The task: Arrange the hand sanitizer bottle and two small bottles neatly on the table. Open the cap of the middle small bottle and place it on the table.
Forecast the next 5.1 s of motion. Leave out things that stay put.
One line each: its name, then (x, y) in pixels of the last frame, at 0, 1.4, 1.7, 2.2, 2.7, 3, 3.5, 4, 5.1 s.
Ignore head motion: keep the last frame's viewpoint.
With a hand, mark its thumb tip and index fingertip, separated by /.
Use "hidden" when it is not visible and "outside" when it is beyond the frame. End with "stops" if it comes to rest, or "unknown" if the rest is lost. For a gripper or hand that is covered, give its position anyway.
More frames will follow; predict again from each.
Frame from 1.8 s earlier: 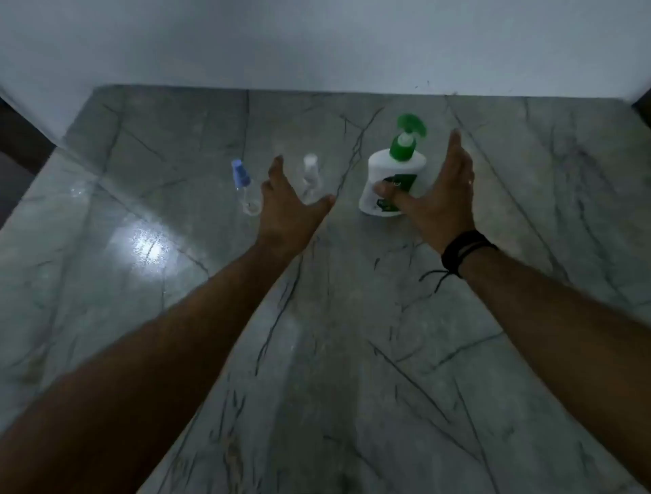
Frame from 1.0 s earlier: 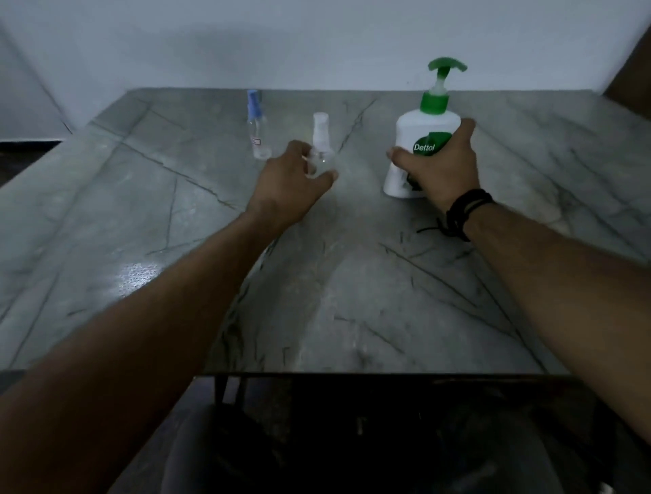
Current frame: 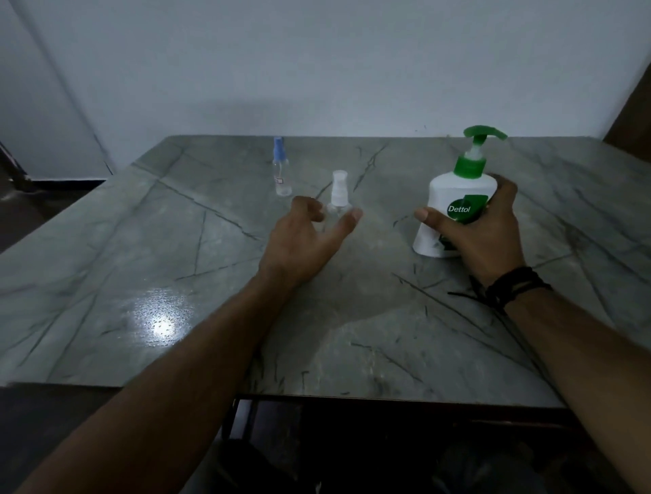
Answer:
white spray cap: (340, 187) (341, 187) (341, 187) (341, 187) (341, 187) (341, 188) (341, 186) (339, 186) (295, 138)
small spray bottle with blue cap: (281, 167) (266, 192) (256, 209) stops
left hand: (355, 209)/(324, 206) (278, 209)/(260, 200) (272, 232)/(256, 220) (274, 237)/(252, 217) (258, 204)/(218, 182) (251, 194)/(238, 191) (336, 192)/(340, 170) (357, 195)/(342, 188) (319, 143)/(295, 119)
right hand: (421, 214)/(473, 181) (423, 210)/(480, 170) (424, 209)/(489, 164) (528, 133)/(589, 114) (317, 221)/(362, 165) (321, 228)/(342, 202) stops

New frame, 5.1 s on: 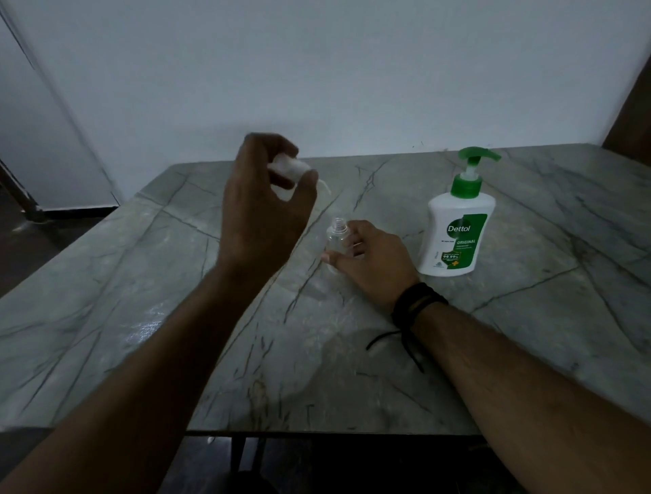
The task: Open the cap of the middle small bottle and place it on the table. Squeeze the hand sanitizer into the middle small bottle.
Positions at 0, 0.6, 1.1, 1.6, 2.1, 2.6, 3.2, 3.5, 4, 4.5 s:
white Dettol bottle with green pump: (458, 228) (458, 228) (458, 228) (458, 228) (458, 228) (439, 232) (419, 233) (412, 236) (411, 234) (417, 253)
left hand: (314, 174)/(290, 153) (333, 267)/(325, 253) (355, 257)/(327, 221) (349, 247)/(337, 234) (363, 246)/(342, 241) (363, 247)/(340, 242) (363, 248)/(342, 242) (364, 248)/(342, 243) (363, 249)/(342, 243) (363, 248)/(341, 231)
right hand: (323, 252)/(341, 226) (328, 254)/(343, 219) (332, 234)/(361, 195) (335, 224)/(348, 186) (508, 153)/(551, 101) (419, 221)/(458, 129) (416, 167)/(421, 156) (397, 164)/(426, 160) (380, 228)/(417, 144) (391, 261)/(366, 190)

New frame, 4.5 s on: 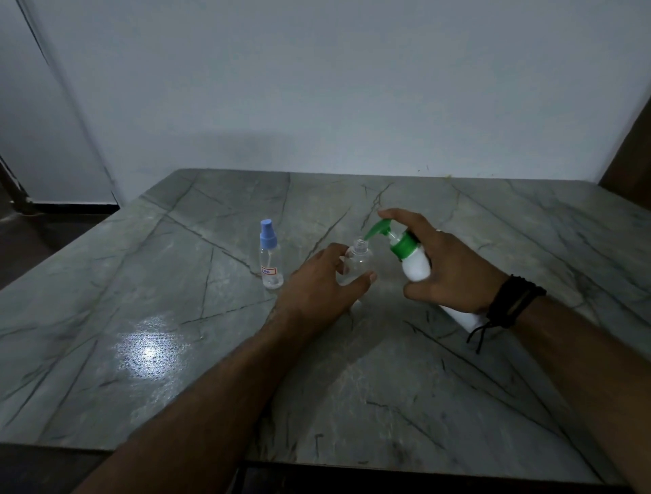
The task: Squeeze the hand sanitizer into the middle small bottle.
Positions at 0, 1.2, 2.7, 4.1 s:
white Dettol bottle with green pump: (427, 279) (408, 269) stops
right hand: (402, 286)/(382, 214) (378, 271)/(365, 213) stops

